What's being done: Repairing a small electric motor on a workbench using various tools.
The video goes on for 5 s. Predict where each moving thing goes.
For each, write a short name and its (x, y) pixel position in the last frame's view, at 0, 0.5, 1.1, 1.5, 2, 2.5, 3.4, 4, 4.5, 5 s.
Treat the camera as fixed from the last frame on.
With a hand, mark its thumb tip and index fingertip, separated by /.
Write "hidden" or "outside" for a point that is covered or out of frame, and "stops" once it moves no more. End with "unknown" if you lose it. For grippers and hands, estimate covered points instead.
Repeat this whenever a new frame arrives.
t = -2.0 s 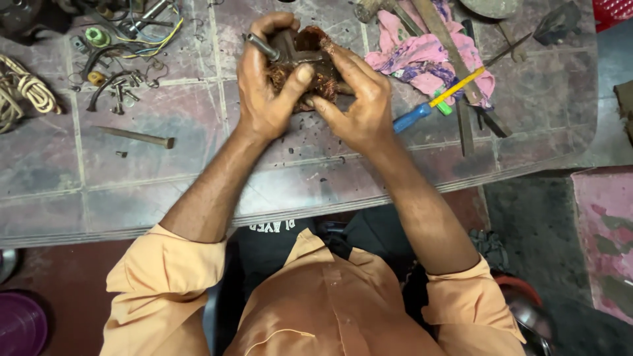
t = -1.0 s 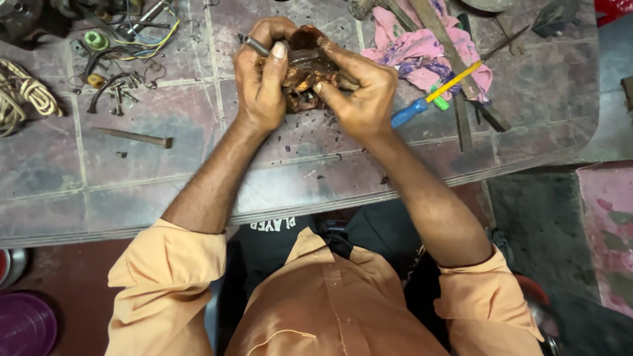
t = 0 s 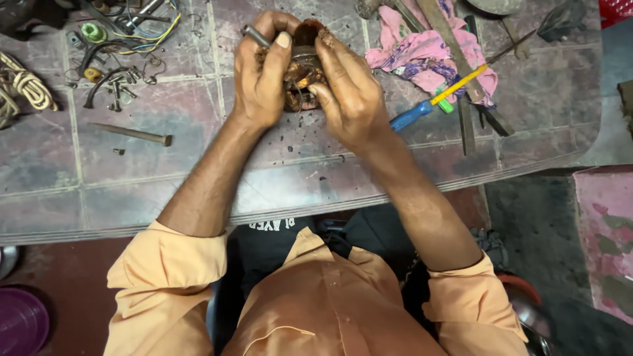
motor stator with copper windings: (303, 65) (299, 60) (284, 54) (287, 49) (306, 53) (308, 69) (316, 67) (319, 67) (328, 63) (322, 73)
left hand: (284, 40)/(298, 32) (273, 32)/(290, 27) (237, 24)/(258, 24) (237, 17)/(259, 20) (290, 79)/(281, 30) (326, 90)/(319, 38) (284, 40)/(289, 14) (297, 44)/(310, 25) (309, 48)/(318, 24) (320, 71)/(326, 38)
right hand: (315, 81)/(323, 40) (313, 69)/(320, 32) (308, 75)/(322, 43) (296, 87)/(308, 58) (303, 80)/(327, 29) (299, 100)/(318, 70) (356, 61)/(368, 35) (352, 58)/(357, 46) (346, 83)/(357, 61) (322, 114)/(352, 86)

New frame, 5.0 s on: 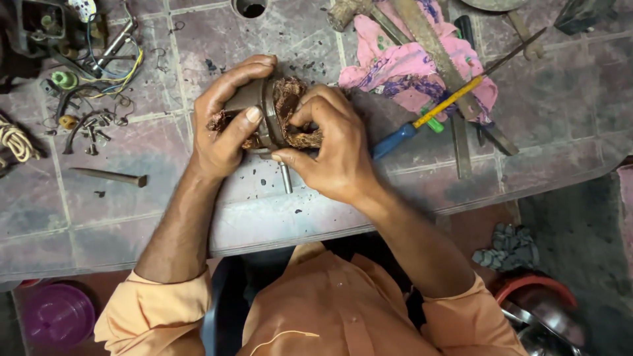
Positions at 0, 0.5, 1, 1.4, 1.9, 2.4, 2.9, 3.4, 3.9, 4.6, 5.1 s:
motor stator with copper windings: (265, 115) (263, 120) (260, 127) (281, 129) (286, 130) (289, 127) (283, 125) (300, 134) (302, 144) (305, 144) (299, 144)
long screwdriver with blue handle and yellow shaft: (458, 95) (458, 95) (461, 91) (514, 162) (410, 193) (416, 165) (409, 163) (367, 149) (436, 208) (424, 196) (390, 201)
left hand: (258, 116)/(268, 71) (259, 120)/(268, 72) (284, 144)/(250, 85) (298, 158)/(276, 80) (300, 159)/(283, 83) (298, 164)/(284, 76) (298, 165)/(276, 74) (314, 159)/(291, 85) (307, 169)/(307, 101) (317, 183)/(311, 107) (314, 175)/(299, 105)
right hand: (275, 156)/(300, 125) (321, 144)/(328, 120) (377, 163)/(405, 157) (555, 260)/(566, 218) (476, 277)/(471, 240) (475, 250)/(468, 215) (451, 248)/(440, 212) (369, 234)/(377, 195) (509, 269)/(520, 245) (510, 247)/(496, 218) (446, 270)/(442, 237)

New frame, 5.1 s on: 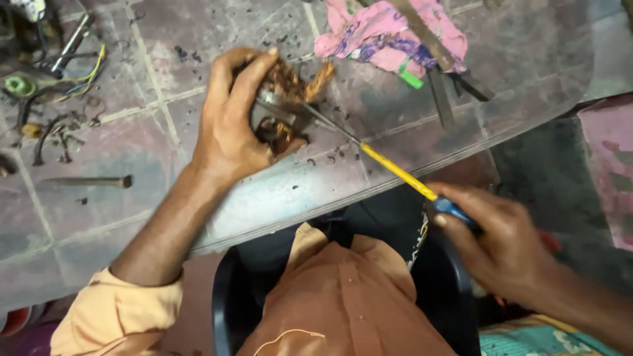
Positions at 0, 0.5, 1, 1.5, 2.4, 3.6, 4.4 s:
motor stator with copper windings: (281, 104) (266, 97) (268, 100) (274, 99) (262, 97) (270, 79) (266, 79)
long screwdriver with blue handle and yellow shaft: (384, 161) (335, 168) (356, 162) (330, 139) (302, 153) (336, 109) (328, 100)
left hand: (301, 139)/(274, 56) (299, 129)/(249, 45) (297, 133)/(248, 44) (299, 129)/(256, 51) (308, 131)/(230, 45) (304, 99)/(241, 42) (290, 98)/(229, 27)
right hand: (448, 218)/(440, 185) (362, 228)/(358, 207) (398, 222)/(393, 196) (363, 206)/(362, 178) (318, 234)/(330, 193) (398, 183)/(393, 177) (378, 158)/(391, 124)

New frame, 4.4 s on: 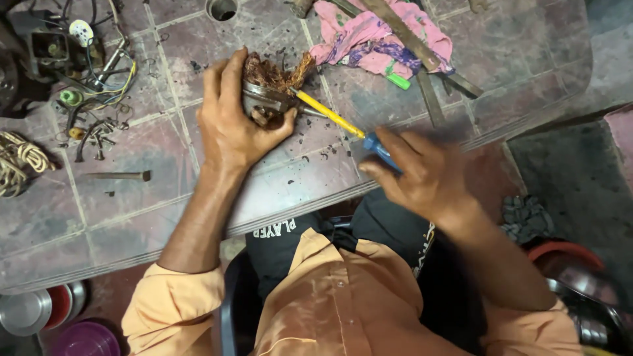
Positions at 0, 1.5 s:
left hand: (290, 110)/(233, 51) (274, 86)/(244, 51)
right hand: (371, 162)/(381, 129) (390, 148)/(387, 129)

